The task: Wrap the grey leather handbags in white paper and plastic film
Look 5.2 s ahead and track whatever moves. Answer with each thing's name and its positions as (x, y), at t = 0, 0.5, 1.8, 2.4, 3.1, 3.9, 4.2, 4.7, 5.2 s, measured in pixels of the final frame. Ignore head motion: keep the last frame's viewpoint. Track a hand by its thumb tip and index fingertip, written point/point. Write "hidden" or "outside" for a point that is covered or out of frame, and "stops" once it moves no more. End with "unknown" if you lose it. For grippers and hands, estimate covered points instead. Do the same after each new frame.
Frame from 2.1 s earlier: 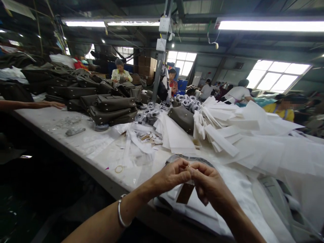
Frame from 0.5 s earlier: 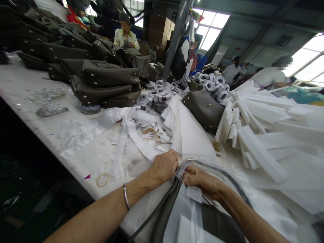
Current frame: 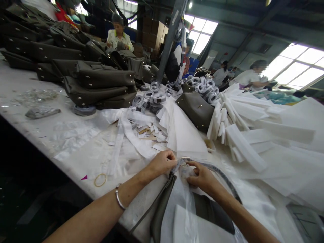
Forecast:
brown cardboard hang tag: (188, 172) (183, 171) hidden (184, 171) (185, 166) (175, 163) (173, 162) (169, 157) (164, 160)
grey leather handbag with white wrapping: (191, 216) (188, 216) (190, 222) stops
left hand: (175, 163)/(173, 163) (176, 164)/(174, 163) (175, 163)/(173, 164) (175, 164)/(174, 165) (175, 155)/(173, 155) (175, 160)/(175, 144) (176, 166)/(177, 147) (168, 161)/(173, 144) (160, 162)/(166, 157)
right hand: (189, 179)/(185, 165) (178, 179)/(180, 175) (177, 185)/(180, 181) (188, 175)/(188, 172) (188, 170)/(189, 172) (174, 162)/(176, 167) (176, 162)/(178, 159) (174, 153)/(174, 158) (177, 163)/(173, 162)

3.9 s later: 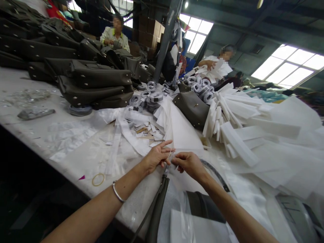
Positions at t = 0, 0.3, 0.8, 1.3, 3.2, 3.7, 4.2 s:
brown cardboard hang tag: (172, 160) (171, 159) (166, 155) (162, 158) (160, 172) stops
grey leather handbag with white wrapping: (186, 216) (186, 217) (187, 217) (187, 217) hidden (175, 201) (175, 201)
left hand: (172, 157)/(172, 142) (173, 163)/(174, 145) (165, 158)/(170, 142) (158, 160)/(164, 155) (174, 123)/(172, 122) unknown
right hand: (172, 159)/(173, 164) (173, 159)/(175, 156) (172, 150)/(172, 155) (174, 160)/(171, 160) unknown

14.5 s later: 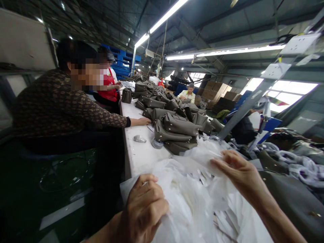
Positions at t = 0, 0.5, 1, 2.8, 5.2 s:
translucent white plastic bag: (195, 199) (159, 234) (179, 239) (155, 240) outside
left hand: (159, 207)/(169, 212) (186, 231)/(186, 227) (179, 187)/(173, 189) (183, 222)/(175, 226) (185, 199)/(188, 188)
right hand: (213, 161)/(224, 170) (160, 225)/(159, 212) (213, 218)/(207, 212) outside (168, 211)/(171, 211)

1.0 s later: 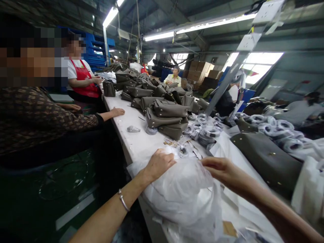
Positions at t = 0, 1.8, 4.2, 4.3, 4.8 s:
translucent white plastic bag: (180, 196) (162, 201) (167, 204) (160, 211) (162, 213)
left hand: (175, 161)/(171, 163) (181, 183)/(176, 188) (181, 167)/(182, 159) (177, 170)/(179, 165) (181, 164)/(181, 171)
right hand: (203, 173)/(198, 171) (176, 218)/(178, 228) (168, 180)/(171, 180) (169, 181)/(169, 180) (171, 185)/(173, 188)

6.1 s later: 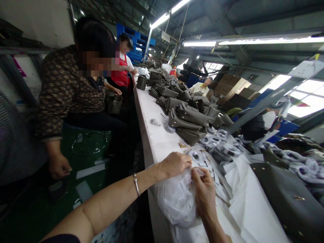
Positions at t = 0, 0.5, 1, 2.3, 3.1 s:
translucent white plastic bag: (176, 196) (178, 194) (179, 210) (180, 204) (180, 209)
left hand: (190, 166)/(191, 168) (189, 159)/(190, 162) (200, 193)/(203, 201) (191, 172)/(193, 173) (182, 167)/(179, 167)
right hand: (193, 169)/(194, 171) (192, 169)/(195, 174) (197, 182)/(192, 178) (199, 172)/(199, 177) (195, 204)/(196, 214)

